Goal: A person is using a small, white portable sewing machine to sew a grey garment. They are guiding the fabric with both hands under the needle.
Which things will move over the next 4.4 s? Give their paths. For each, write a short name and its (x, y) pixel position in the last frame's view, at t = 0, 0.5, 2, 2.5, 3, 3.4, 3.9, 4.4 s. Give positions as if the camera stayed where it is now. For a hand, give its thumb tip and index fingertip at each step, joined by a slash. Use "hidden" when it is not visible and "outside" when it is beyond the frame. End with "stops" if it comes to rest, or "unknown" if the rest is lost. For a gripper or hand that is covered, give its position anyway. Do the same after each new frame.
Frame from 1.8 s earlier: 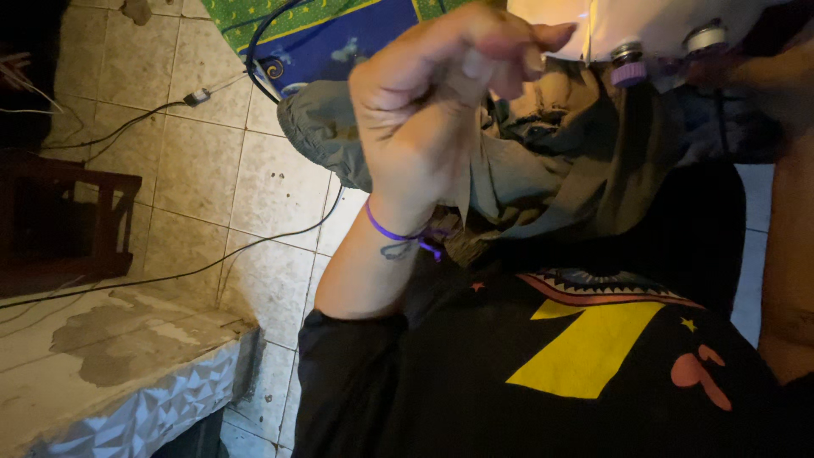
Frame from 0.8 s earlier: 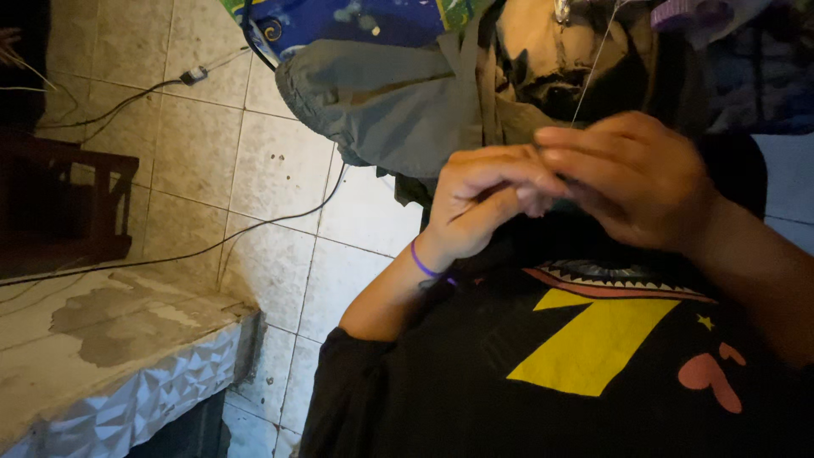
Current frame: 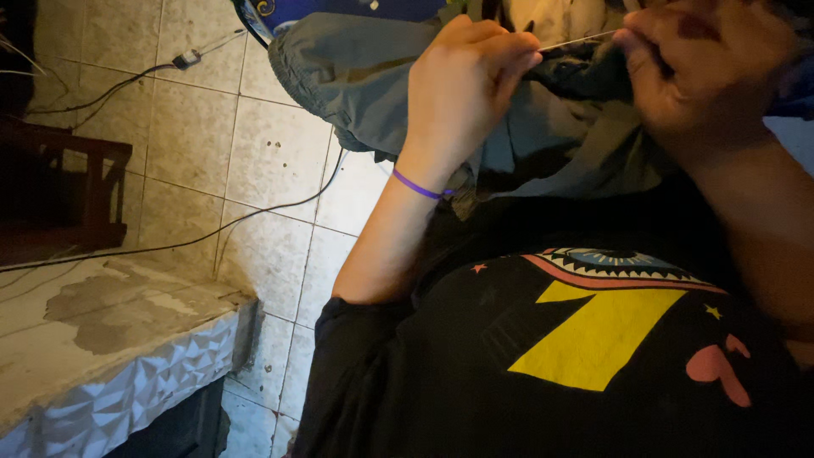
thin white sewing thread: (575, 41) (590, 72) (573, 64) (578, 50) (584, 61) (584, 62) (579, 54) (575, 15)
left hand: (538, 55)/(535, 48) (582, 76)/(581, 64) (559, 63)/(556, 67) (565, 59)/(563, 43) (567, 63)/(576, 60) (568, 67)/(574, 58) (569, 57)/(568, 49) (553, 21)/(550, 12)
right hand: (618, 30)/(634, 23) (579, 79)/(580, 35) (579, 67)/(582, 56) (592, 44)/(593, 47) (591, 56)/(592, 62) (597, 65)/(596, 67) (590, 53)/(590, 50) (598, 15)/(598, 17)

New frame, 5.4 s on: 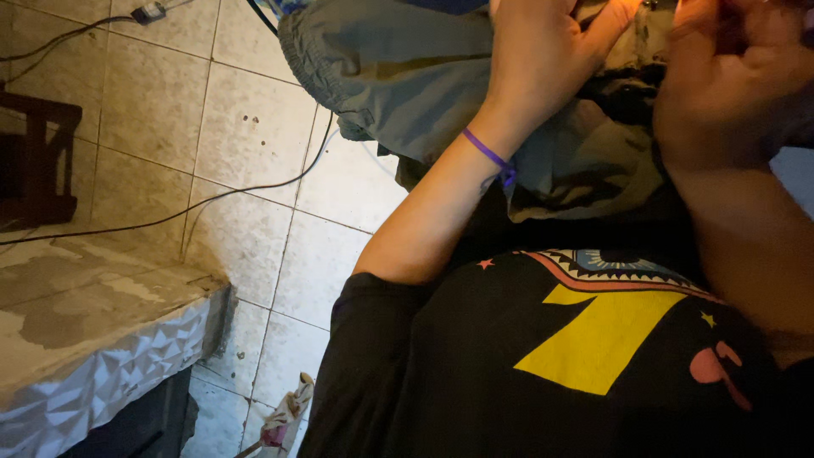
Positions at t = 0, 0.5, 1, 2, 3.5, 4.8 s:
left hand: (628, 2)/(581, 30) (635, 1)/(584, 34) outside/(589, 35) (630, 3)/outside (567, 195)/(571, 190) (604, 53)/(631, 2)
right hand: outside/(712, 2) outside outside outside/(699, 9) (598, 149)/(578, 137) (686, 66)/(691, 54)

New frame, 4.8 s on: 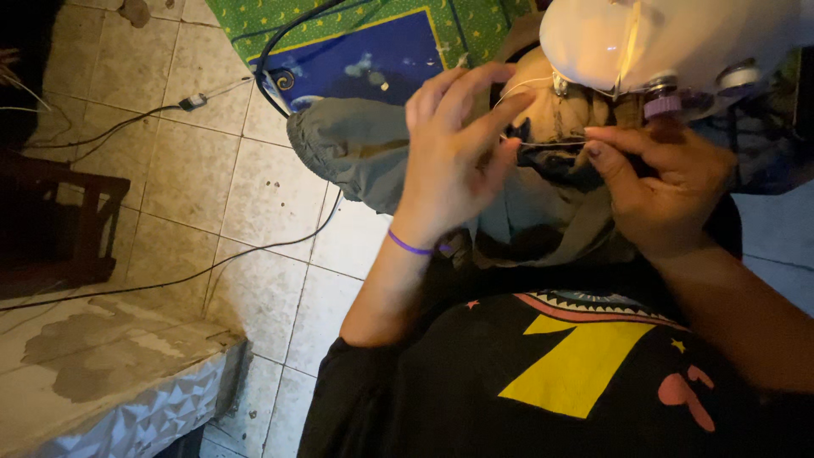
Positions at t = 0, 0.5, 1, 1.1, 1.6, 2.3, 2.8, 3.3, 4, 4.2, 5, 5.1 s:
thin white sewing thread: (553, 142) (581, 139) (584, 136) (585, 135) (581, 139) (562, 100) (555, 79) stops
left hand: (522, 136)/(529, 104) (573, 145)/(583, 124) (564, 146)/(573, 135) (563, 146)/(574, 136) (568, 148)/(577, 138) (551, 117)/(551, 107) (544, 96)/(546, 86) (551, 100)/(546, 85) (545, 96)/(543, 89) (545, 95)/(541, 90) (545, 97)/(546, 92) (547, 100)/(548, 93)
right hand: (591, 141)/(593, 133) (592, 142)/(595, 137) (607, 137)/(607, 124) (595, 144)/(598, 126) (590, 140)/(591, 142) (588, 114)/(600, 116) (604, 116)/(625, 131) (606, 113)/(616, 107) (609, 117)/(635, 151) (608, 116)/(641, 158) (605, 116)/(636, 153) (605, 116)/(636, 152)

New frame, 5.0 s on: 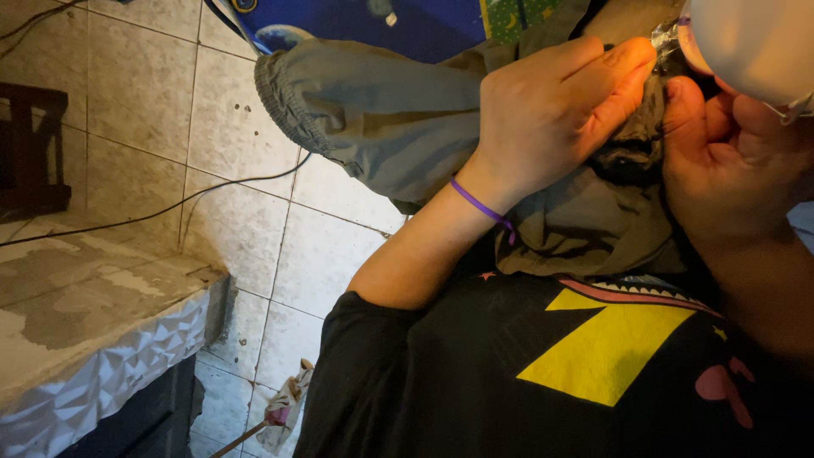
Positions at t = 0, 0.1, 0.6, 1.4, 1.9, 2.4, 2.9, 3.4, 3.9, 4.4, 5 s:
thin white sewing thread: (658, 45) (658, 44) (660, 41) (659, 42) (659, 42) (658, 40) (659, 36) (670, 30) (677, 37) (669, 38) hidden
left hand: (637, 67)/(642, 61) (637, 71)/(644, 62) (638, 72)/(645, 55) (642, 70)/(630, 63) (642, 78)/(642, 59) (638, 73)/(646, 49) (640, 67)/(646, 51) (654, 74)/(655, 41) (655, 68)/(657, 39) (650, 71)/(654, 44) (636, 69)/(643, 44)
right hand: (684, 81)/(715, 138) (684, 80)/(715, 136) (682, 79)/(717, 146) (685, 78)/(718, 138) (684, 78)/(716, 139) (685, 78)/(721, 136) (697, 83)/(728, 70) (701, 74)/(717, 52) (705, 76)/(718, 48) (705, 77)/(725, 54) (677, 79)/(699, 130)

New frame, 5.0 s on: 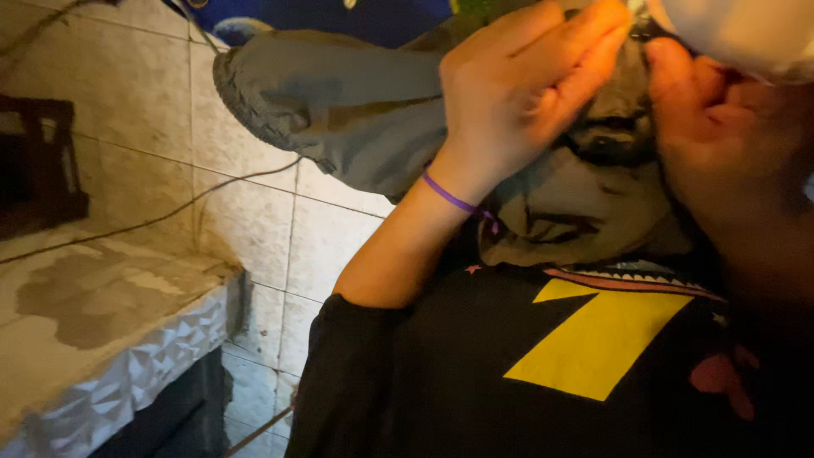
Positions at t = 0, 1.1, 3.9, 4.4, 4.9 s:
left hand: (611, 39)/(616, 11) (632, 35)/(573, 64) (626, 30)/(557, 88) (626, 34)/(549, 95) (630, 38)/(555, 94)
right hand: (667, 47)/(692, 103) (628, 70)/(712, 36) (623, 71)/(701, 52) (618, 68)/(685, 81) (613, 74)/(685, 86)

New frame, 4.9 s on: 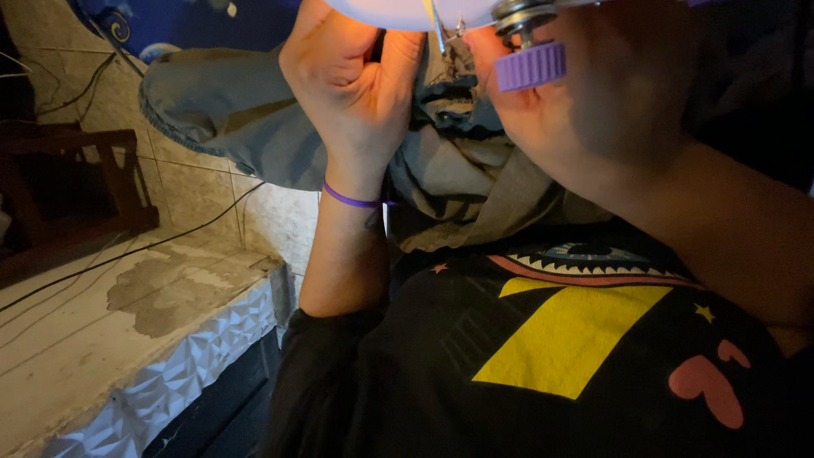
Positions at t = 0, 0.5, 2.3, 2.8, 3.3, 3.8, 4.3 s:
thin white sewing thread: hidden hidden hidden (448, 20) (466, 31) (470, 27) (457, 27)
left hand: (412, 6)/(370, 78) (410, 7)/(364, 81) (407, 1)/(370, 76) (413, 28)/(413, 23) (421, 48)/(429, 31) (423, 53)/(433, 39) (423, 51)/(421, 32)
right hand: (477, 36)/(547, 35) (482, 38)/outside unknown

